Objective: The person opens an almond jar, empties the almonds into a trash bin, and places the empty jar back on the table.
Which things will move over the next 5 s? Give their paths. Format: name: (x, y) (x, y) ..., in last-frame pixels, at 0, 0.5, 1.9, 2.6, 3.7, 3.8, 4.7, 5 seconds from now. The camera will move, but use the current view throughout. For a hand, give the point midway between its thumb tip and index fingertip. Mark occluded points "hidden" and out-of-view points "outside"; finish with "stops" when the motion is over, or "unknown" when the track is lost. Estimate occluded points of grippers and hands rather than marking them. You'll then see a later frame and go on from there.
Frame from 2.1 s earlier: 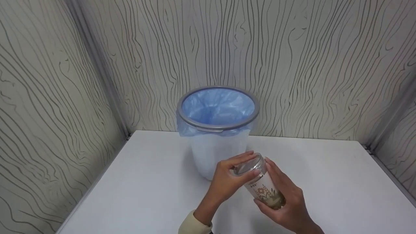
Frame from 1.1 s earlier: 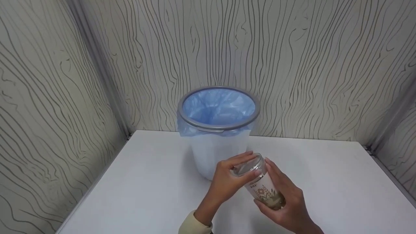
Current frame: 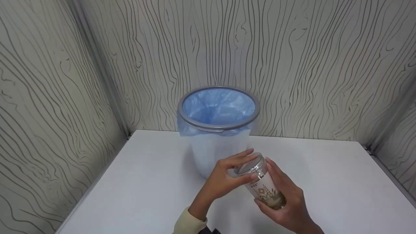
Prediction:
clear round plastic lid: (248, 164) (247, 164) (246, 163) (242, 163) (240, 161) (239, 161) (231, 171) (228, 174)
left hand: (262, 170) (261, 170) (260, 168) (257, 166) (247, 164) (246, 165) (239, 172) (236, 174)

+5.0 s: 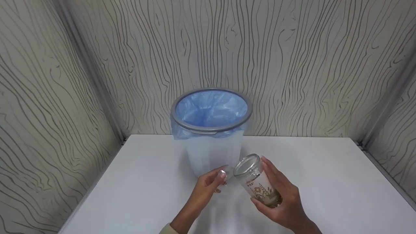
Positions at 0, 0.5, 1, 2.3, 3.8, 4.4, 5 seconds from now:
clear round plastic lid: (224, 175) (219, 181) (216, 187) (213, 196) (212, 202) (213, 203) (213, 205)
left hand: (231, 175) (225, 177) (221, 179) (219, 187) (216, 193) (216, 194) (217, 197)

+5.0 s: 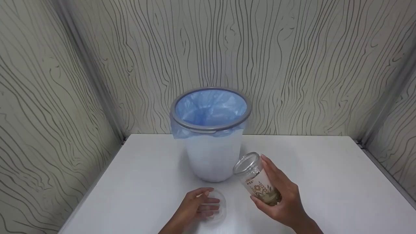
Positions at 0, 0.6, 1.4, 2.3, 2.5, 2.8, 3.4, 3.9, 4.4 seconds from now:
clear round plastic lid: (213, 204) (212, 207) (213, 210) stops
left hand: (217, 196) (216, 199) (216, 202) (214, 199) (213, 198) (213, 198) (213, 198) (211, 196) (204, 186)

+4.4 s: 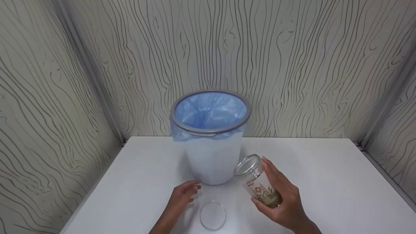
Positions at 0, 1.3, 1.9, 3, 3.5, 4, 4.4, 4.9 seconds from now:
left hand: (204, 189) (185, 164) (181, 156) (179, 146) (179, 138) (179, 130) (183, 124) (188, 120)

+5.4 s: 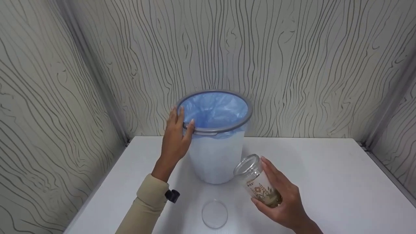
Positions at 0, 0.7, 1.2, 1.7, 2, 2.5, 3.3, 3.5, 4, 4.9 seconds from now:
clear almond jar with floral label: (259, 181) (258, 181) (257, 182) (259, 178) (262, 175) (262, 171) (263, 160) (263, 158) (265, 151) (263, 140)
right hand: (261, 187) (261, 186) (260, 187) (263, 184) (265, 181) (265, 177) (268, 164) (269, 163) (270, 156) (270, 145)

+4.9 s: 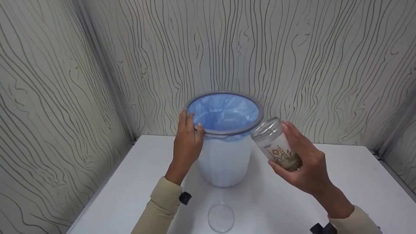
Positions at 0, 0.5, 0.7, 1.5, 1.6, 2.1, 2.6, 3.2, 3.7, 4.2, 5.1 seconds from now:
clear almond jar with floral label: (276, 145) (277, 143) (276, 139) (269, 134) (268, 132) (263, 127) (262, 125) (263, 124) (262, 125) (263, 124) (260, 119)
right hand: (283, 150) (283, 149) (282, 146) (274, 140) (273, 139) (268, 134) (267, 132) (267, 133) (267, 133) (268, 131) (267, 125)

